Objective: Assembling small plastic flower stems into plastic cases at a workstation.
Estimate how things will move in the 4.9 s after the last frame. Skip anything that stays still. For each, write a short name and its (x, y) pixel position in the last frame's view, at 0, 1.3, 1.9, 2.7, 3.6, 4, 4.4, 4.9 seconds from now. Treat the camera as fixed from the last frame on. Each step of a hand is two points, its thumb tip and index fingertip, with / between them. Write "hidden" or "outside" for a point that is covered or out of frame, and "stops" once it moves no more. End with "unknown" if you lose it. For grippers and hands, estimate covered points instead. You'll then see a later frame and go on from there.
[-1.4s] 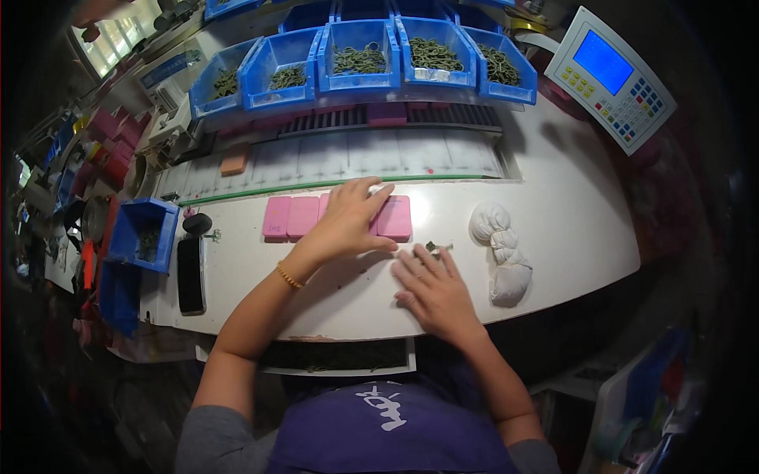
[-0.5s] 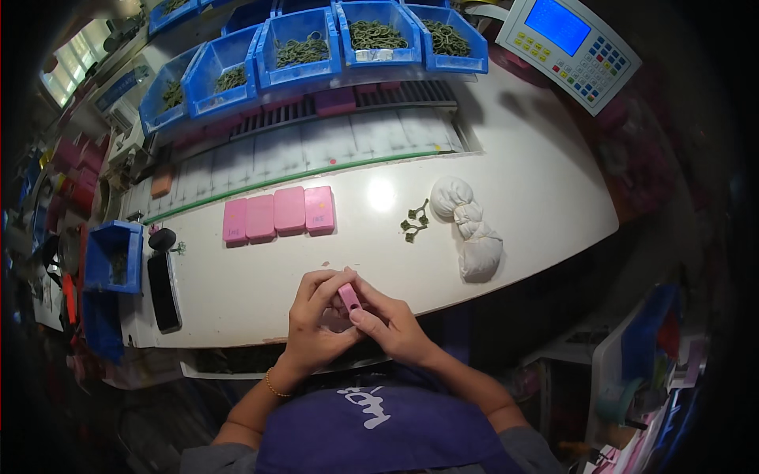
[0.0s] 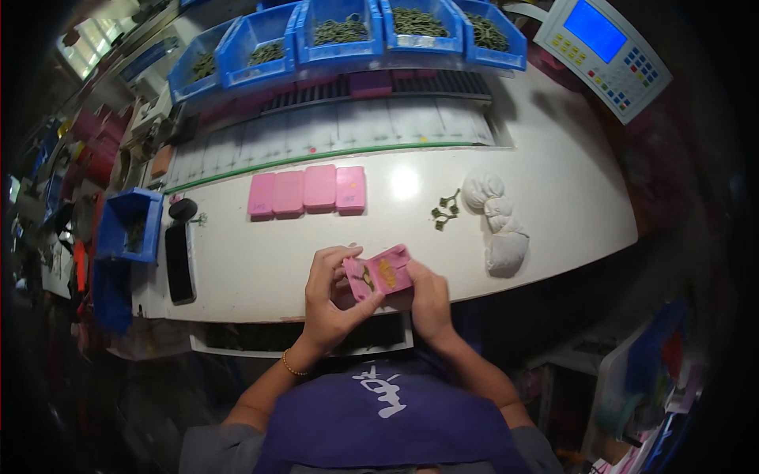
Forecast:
pink mold case with yellow interior: (379, 274) (364, 274) (316, 281) (347, 287) (336, 240) (385, 265) (385, 264) (382, 277)
white knotted cloth pouch: (498, 224) (498, 224) (498, 224) (405, 233) (500, 223) (519, 225) stops
green two-headed flower stem: (365, 278) (375, 229) (383, 225) stops
left hand: (379, 295)/(358, 249) (384, 291)/(356, 253) (268, 247)/(333, 230) (340, 223)/(379, 240) (317, 197)/(365, 210) (379, 257)/(383, 243) (385, 265)/(383, 250) (388, 279)/(388, 261)
right hand: (413, 264)/(394, 264) (383, 238)/(388, 230) (365, 309)/(376, 285) (417, 274)/(391, 254) (502, 261)/(488, 229) (393, 265)/(392, 243) (395, 268)/(396, 248) (396, 270)/(395, 262)

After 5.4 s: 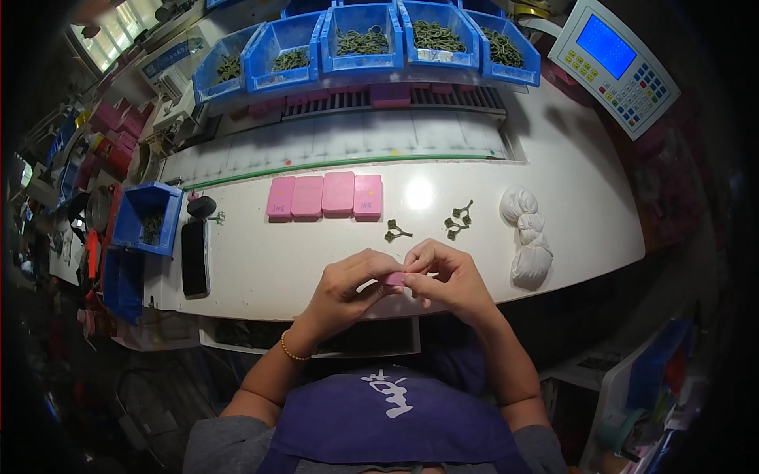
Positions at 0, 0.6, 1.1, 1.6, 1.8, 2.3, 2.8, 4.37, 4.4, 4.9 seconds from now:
pink mold case with yellow interior: (396, 281) (323, 254) (284, 175) (181, 160) stops
green two-headed flower stem: (396, 231) (396, 231) (395, 239) (400, 231) (380, 236) (376, 257) (374, 257) (387, 296) stops
left hand: (397, 289)/(402, 269) (336, 275)/(329, 245) (308, 180)/(289, 161) (325, 186)/(317, 176) (380, 258)/(386, 244) (385, 269)/(386, 272) (386, 271)/(384, 277) (381, 282)/(385, 292) stops
right hand: (402, 280)/(410, 274) (427, 264)/(423, 259) (415, 248)/(418, 242) (415, 251)/(423, 248) (399, 257)/(407, 253) (388, 280)/(391, 277) (389, 323)/(393, 333) (398, 279)/(389, 273) stops

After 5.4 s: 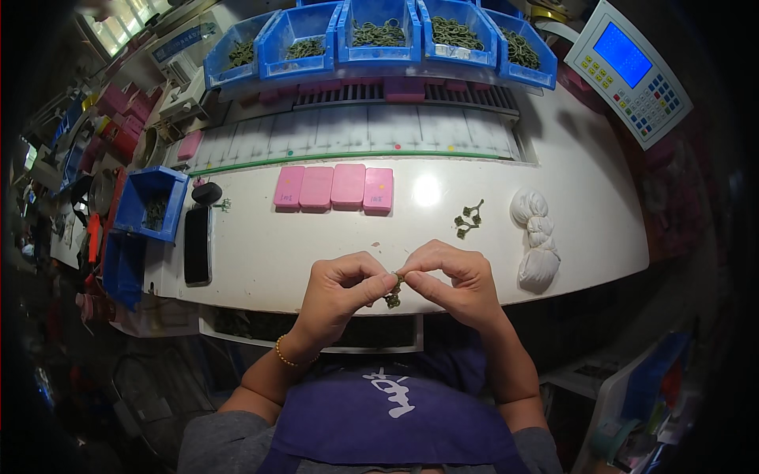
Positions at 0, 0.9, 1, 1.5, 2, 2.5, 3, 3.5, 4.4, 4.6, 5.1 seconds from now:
pink mold case with bluish interior: (378, 191) (378, 191) (378, 191) (378, 191) (384, 224) (394, 262) (397, 268) (402, 256) (406, 271) stops
green two-headed flower stem: (391, 294) (388, 283) (367, 266) (296, 241) stops
green two-headed flower stem: (472, 213) (472, 213) (472, 213) (479, 199) stops
left hand: (390, 278)/(391, 287) (385, 272)/(385, 282) (362, 259)/(360, 266) (290, 231)/(280, 229) (358, 247)/(386, 246) (413, 283)/(396, 246) (409, 282)/(399, 246) (413, 269)/(406, 235) (411, 287)/(408, 247) (409, 286)/(404, 251) (407, 289)/(402, 256)
right hand: (411, 279)/(403, 273) (440, 269)/(438, 265) (471, 240)/(470, 233) (473, 211)/(480, 188) (387, 262)/(397, 183) (407, 281)/(402, 236) (417, 274)/(414, 244) (424, 262)/(428, 234) (417, 266)/(402, 263) (413, 272)/(406, 257) (415, 272)/(413, 245)

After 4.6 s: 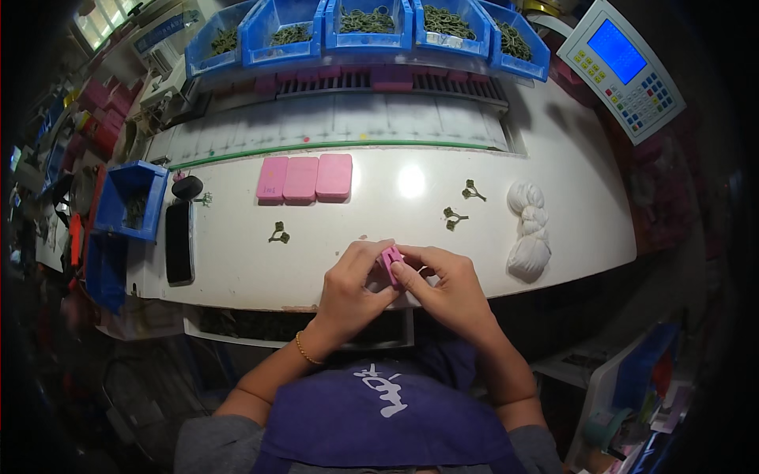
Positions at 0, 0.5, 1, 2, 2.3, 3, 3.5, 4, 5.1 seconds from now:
pink mold case with bluish interior: (391, 265) (394, 265) (395, 264) (390, 267) (385, 267) (382, 266) (390, 250) (399, 243) (407, 241)
green three-pronged stem: hidden hidden hidden hidden hidden (376, 264) (371, 250) (392, 248) (412, 249)
left hand: (399, 280)/(394, 244) (397, 282)/(391, 249) (390, 284)/(386, 246) (386, 268)/(379, 241) (377, 267)/(373, 235) (361, 263)/(359, 236) (354, 256)/(350, 252) (382, 256)/(386, 256) (408, 264)/(405, 266)
right hand: (404, 265)/(395, 250) (406, 266)/(403, 237) (405, 267)/(394, 234) (401, 275)/(394, 232) (400, 274)/(394, 232) (408, 277)/(400, 240) (427, 256)/(421, 233) (425, 245)/(423, 225) (418, 256)/(422, 249)

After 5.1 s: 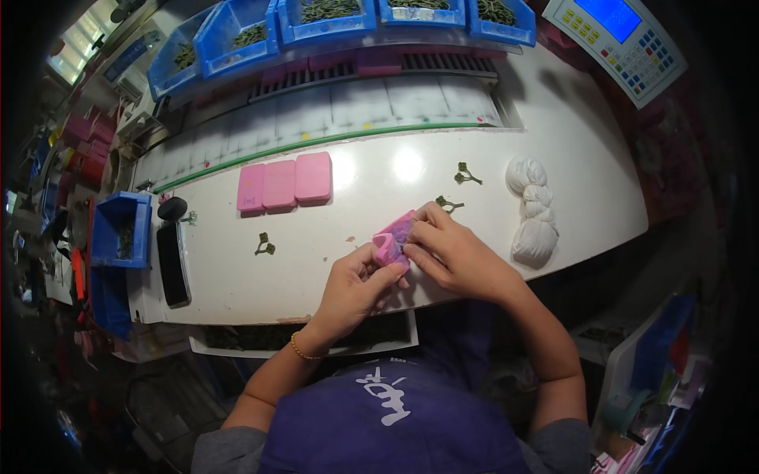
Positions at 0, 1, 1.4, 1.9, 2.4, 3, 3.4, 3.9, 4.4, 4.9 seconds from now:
pink mold case with bluish interior: (394, 241) (395, 242) (395, 241) (394, 250) (367, 279) (336, 267) (348, 268) (332, 231) (336, 242) (384, 280)
white knotted cloth pouch: (533, 210) (533, 210) (533, 210) (533, 210) (533, 210) (533, 210) (467, 200) (373, 272) (515, 211) (533, 228)
green three-pronged stem: (401, 249) (402, 249) (402, 248) (394, 187) (397, 204) stops
left hand: (400, 264)/(398, 265) (396, 264)/(396, 266) (397, 263)/(396, 267) (383, 270)/(367, 280) (353, 282)/(346, 282) (294, 214)/(365, 219) (315, 208)/(373, 212) (309, 194)/(362, 205) (307, 211)/(368, 224) (390, 285)/(385, 257)
right hand: (410, 253)/(415, 245) (409, 250)/(415, 244) (409, 248)/(414, 244) (410, 202)/(412, 192) (394, 280)/(395, 244) (420, 263)/(427, 251) (471, 245)/(463, 212) (403, 306)/(371, 276) (525, 242)/(511, 209) (401, 282)/(398, 257)

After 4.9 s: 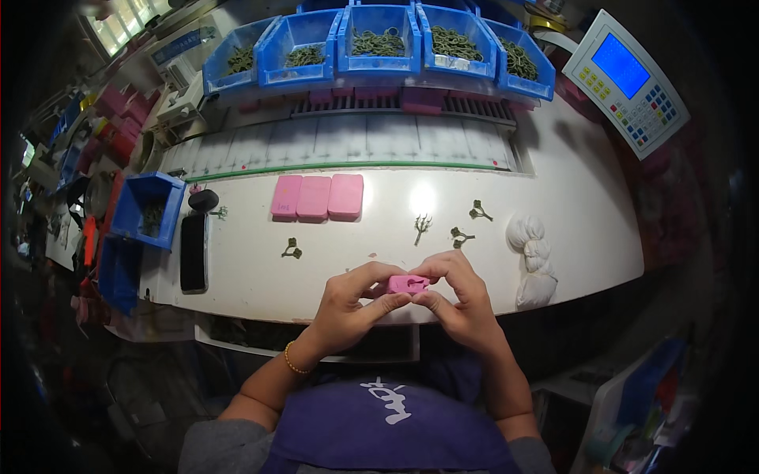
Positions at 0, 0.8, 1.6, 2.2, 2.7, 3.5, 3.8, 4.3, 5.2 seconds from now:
pink mold case with bluish interior: (408, 284) (361, 279) (207, 142) stops
green three-pronged stem: (421, 228) (421, 228) (417, 219) (389, 245) (391, 242) (383, 240) (276, 153) hidden hidden
left hand: (405, 296)/(403, 272) (369, 289)/(353, 252) (357, 198)/(350, 179) (395, 257)/(403, 253) (396, 256)/(405, 257) (390, 256)/(384, 264) (286, 158)/(286, 165) (312, 37)/(308, 40) (329, 282)/(336, 287)
right hand: (414, 295)/(415, 273) (413, 255)/(429, 249) (427, 239)/(434, 239) (401, 273)/(407, 265) (404, 267)/(395, 279) (384, 340)/(398, 341) (441, 277)/(447, 284) (438, 278)/(444, 284) (478, 245)/(482, 238)

